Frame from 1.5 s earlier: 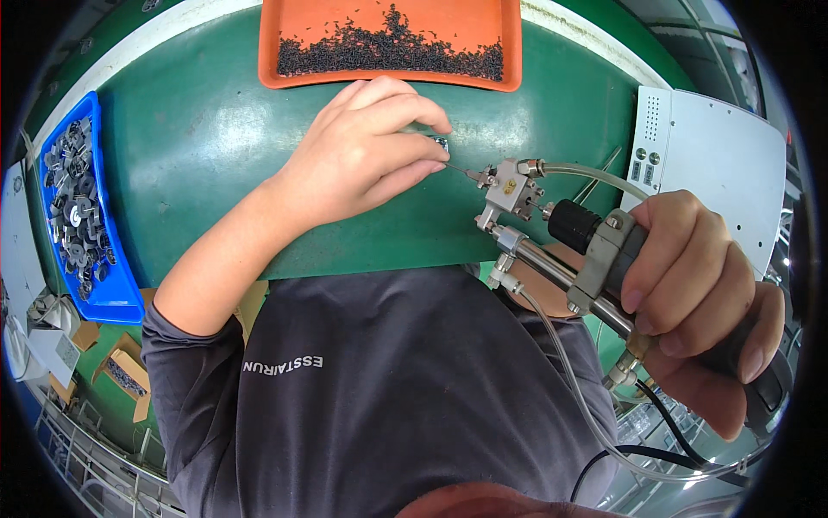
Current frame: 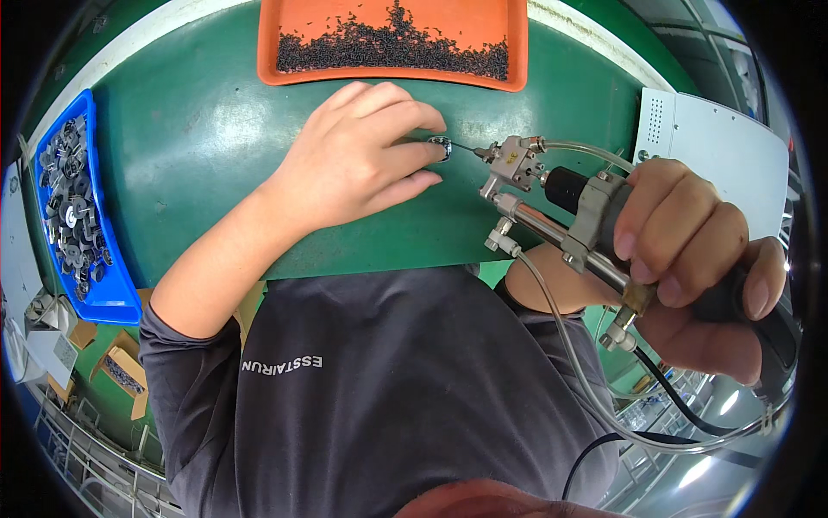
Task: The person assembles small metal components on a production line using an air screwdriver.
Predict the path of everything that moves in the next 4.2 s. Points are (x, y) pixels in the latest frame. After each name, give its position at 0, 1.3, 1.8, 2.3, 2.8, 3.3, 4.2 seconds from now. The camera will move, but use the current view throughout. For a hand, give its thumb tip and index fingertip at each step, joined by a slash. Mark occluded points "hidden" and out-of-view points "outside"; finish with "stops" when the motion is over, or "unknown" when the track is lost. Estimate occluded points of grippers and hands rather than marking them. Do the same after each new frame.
air screwdriver: (598, 218) (624, 218) (574, 219) (567, 212) (629, 271) (655, 251) (630, 235)
small round metal component: (440, 148) (436, 143) (436, 148) (440, 142) (403, 127) hidden hidden
left hand: (415, 177)/(426, 153) (412, 164)/(424, 149) (415, 162)/(424, 145) (419, 157)/(426, 140) (367, 146)/(372, 130) (130, 33)/(132, 6) outside
right hand: (723, 415)/(753, 321) (758, 356)/(780, 275) (730, 392)/(751, 314) (713, 423)/(734, 333) (713, 403)/(758, 335) (711, 388)/(748, 307) (682, 380)/(726, 280)

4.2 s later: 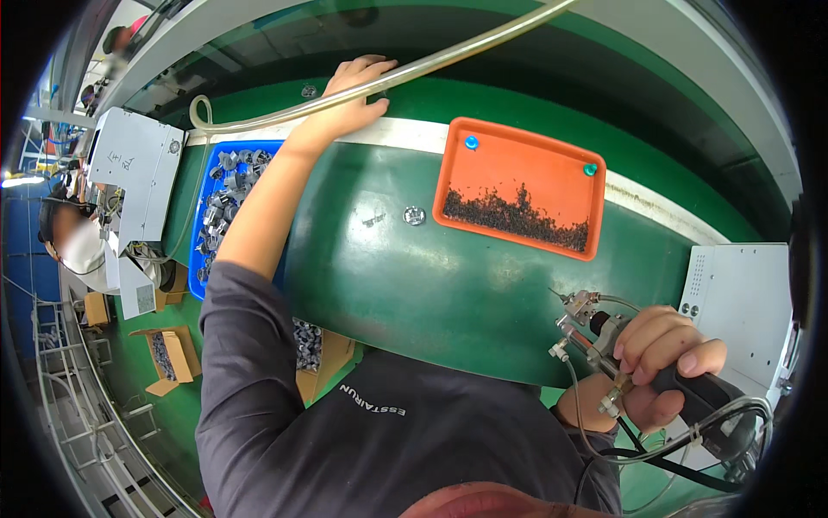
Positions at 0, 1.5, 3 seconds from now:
small round metal component: (308, 92) (528, 293) (529, 293)
left hand: (386, 101)/(394, 73) (515, 306)/(522, 296) (517, 302)/(526, 292)
right hand: (648, 430)/(682, 364) (699, 439)/(703, 371) (723, 405)/(712, 348)

